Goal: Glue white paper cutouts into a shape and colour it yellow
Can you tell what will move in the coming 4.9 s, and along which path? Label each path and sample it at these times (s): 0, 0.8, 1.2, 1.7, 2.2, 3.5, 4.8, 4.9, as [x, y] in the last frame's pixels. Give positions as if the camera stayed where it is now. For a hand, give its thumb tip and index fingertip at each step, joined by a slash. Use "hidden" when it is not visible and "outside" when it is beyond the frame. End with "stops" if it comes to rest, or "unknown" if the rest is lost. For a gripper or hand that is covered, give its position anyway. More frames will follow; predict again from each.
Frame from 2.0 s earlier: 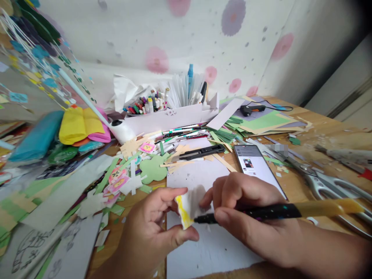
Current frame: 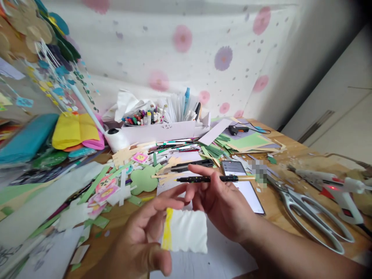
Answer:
small white paper packet coloured yellow: [185, 231] [196, 239] [195, 240] [184, 213] [183, 215] [182, 214] stops
black marker with yellow cap: [213, 179] [208, 184] [211, 181] [256, 206] [254, 234] [255, 228] [248, 246] [252, 240]
left hand: [172, 265]/[178, 210] [194, 277]/[195, 217] [195, 278]/[194, 217] [188, 229]/[178, 200] [188, 232]/[177, 204] [184, 231]/[178, 201] [181, 229]/[178, 203] [181, 230]/[177, 202]
right hand: [214, 173]/[191, 168] [219, 167]/[190, 156] [219, 169]/[193, 159] [207, 200]/[209, 204] [196, 225]/[212, 231] [198, 214]/[210, 219] [194, 225]/[204, 229] [194, 223]/[204, 227]

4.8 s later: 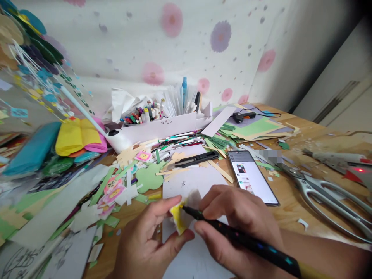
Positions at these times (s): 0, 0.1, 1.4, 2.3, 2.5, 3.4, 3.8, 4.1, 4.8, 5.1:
black marker with yellow cap: [262, 249] [265, 241] [275, 221] [274, 227] [275, 225] [276, 228] [275, 235] [277, 221] [279, 216] [280, 221]
right hand: [198, 225]/[209, 230] [198, 224]/[209, 228] [209, 204]/[223, 214] [207, 210]/[221, 220] [207, 209]/[220, 220] [209, 210]/[221, 221] [210, 215]/[220, 222] [210, 206]/[221, 216] [213, 199]/[225, 210] [212, 198]/[224, 209]

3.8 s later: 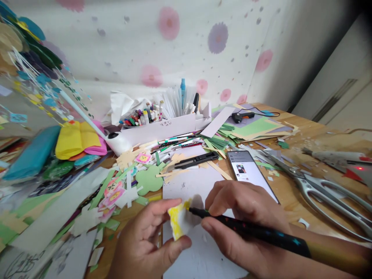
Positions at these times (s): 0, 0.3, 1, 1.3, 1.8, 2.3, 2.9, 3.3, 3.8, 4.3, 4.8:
small white paper packet coloured yellow: [184, 217] [184, 215] [183, 214] [183, 215] [181, 213] [180, 214] [171, 212] [167, 213] [169, 216] stops
black marker with yellow cap: [274, 236] [276, 222] [277, 217] [279, 222] [280, 209] [282, 206] [273, 221] [273, 233] [283, 236] [282, 238] [273, 262]
left hand: [188, 234]/[179, 206] [187, 233]/[178, 206] [188, 232]/[177, 204] [186, 231]/[176, 205] [187, 228]/[174, 203] [184, 225]/[172, 203] [169, 219]/[163, 196] [164, 217]/[161, 195] [162, 230]/[165, 197] [164, 230]/[166, 197] [175, 244]/[159, 203]
right hand: [210, 217]/[219, 223] [209, 207]/[220, 218] [212, 201]/[224, 212] [212, 200]/[223, 211] [213, 198]/[227, 208] [215, 199]/[229, 207] [209, 214]/[227, 222] [208, 224]/[227, 227] [211, 228]/[227, 233] [210, 236]/[228, 242] [203, 241]/[216, 250]

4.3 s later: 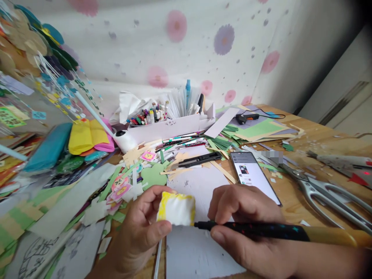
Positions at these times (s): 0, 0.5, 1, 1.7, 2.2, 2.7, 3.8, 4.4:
small white paper packet coloured yellow: [176, 209] [175, 208] [173, 210] [173, 209] [171, 209] stops
black marker with yellow cap: [280, 232] [271, 251] [258, 265] [262, 249] [257, 260] [258, 262] [269, 239] [270, 242]
left hand: [170, 221]/[171, 193] [180, 234]/[165, 197] [189, 237]/[163, 204] [191, 239]/[162, 206] [189, 235]/[160, 207] [187, 233]/[158, 204] [181, 227]/[158, 203] [186, 224]/[159, 204]
right hand: [213, 228]/[229, 234] [206, 232]/[218, 239] [202, 245]/[213, 246] [198, 245]/[208, 244] [202, 234]/[211, 238] [201, 240]/[210, 244] [209, 218]/[217, 225] [209, 215]/[216, 221]

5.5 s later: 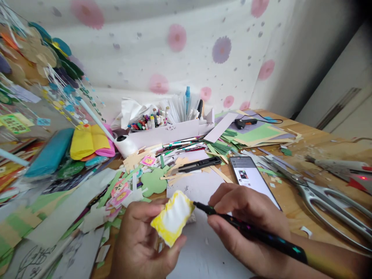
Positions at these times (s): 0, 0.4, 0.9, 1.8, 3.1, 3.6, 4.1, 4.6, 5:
small white paper packet coloured yellow: [173, 217] [176, 220] [181, 224] [187, 229] [185, 226] stops
black marker with yellow cap: [273, 240] [273, 236] [285, 232] [285, 228] [281, 232] [280, 231] [276, 229] [272, 226] [275, 232]
left hand: [179, 234]/[163, 213] [179, 237]/[170, 213] [182, 240]/[176, 215] [185, 243]/[182, 219] [183, 237]/[178, 217] [185, 239]/[179, 218] stops
right hand: [213, 218]/[220, 226] [215, 218]/[222, 227] [217, 216]/[230, 228] [217, 214]/[232, 228] [215, 218]/[233, 233] [215, 219]/[231, 233] [214, 218]/[232, 232] [212, 218]/[229, 231] [211, 220]/[229, 233]

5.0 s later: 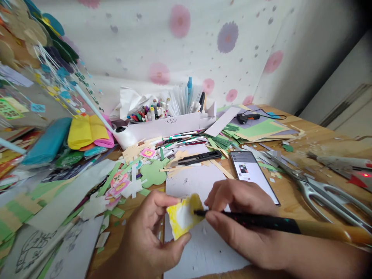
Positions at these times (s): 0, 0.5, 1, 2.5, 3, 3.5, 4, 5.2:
small white paper packet coloured yellow: [185, 215] [185, 216] [185, 218] [189, 220] [189, 220] [187, 219] [185, 216] [178, 208]
black marker with yellow cap: [276, 223] [273, 221] [274, 230] [267, 258] [272, 254] [269, 242] [272, 252] [263, 248]
left hand: [185, 229]/[179, 208] [185, 230]/[179, 209] [185, 230]/[179, 209] [189, 236]/[183, 212] [191, 237]/[183, 214] [188, 234]/[182, 212] [187, 230]/[177, 208] [179, 225]/[171, 203]
right hand: [210, 211]/[228, 224] [210, 215]/[227, 227] [207, 220]/[223, 230] [201, 230]/[212, 237] [205, 229]/[215, 241] [204, 230]/[213, 242] [202, 232]/[215, 245] [200, 227]/[209, 233]

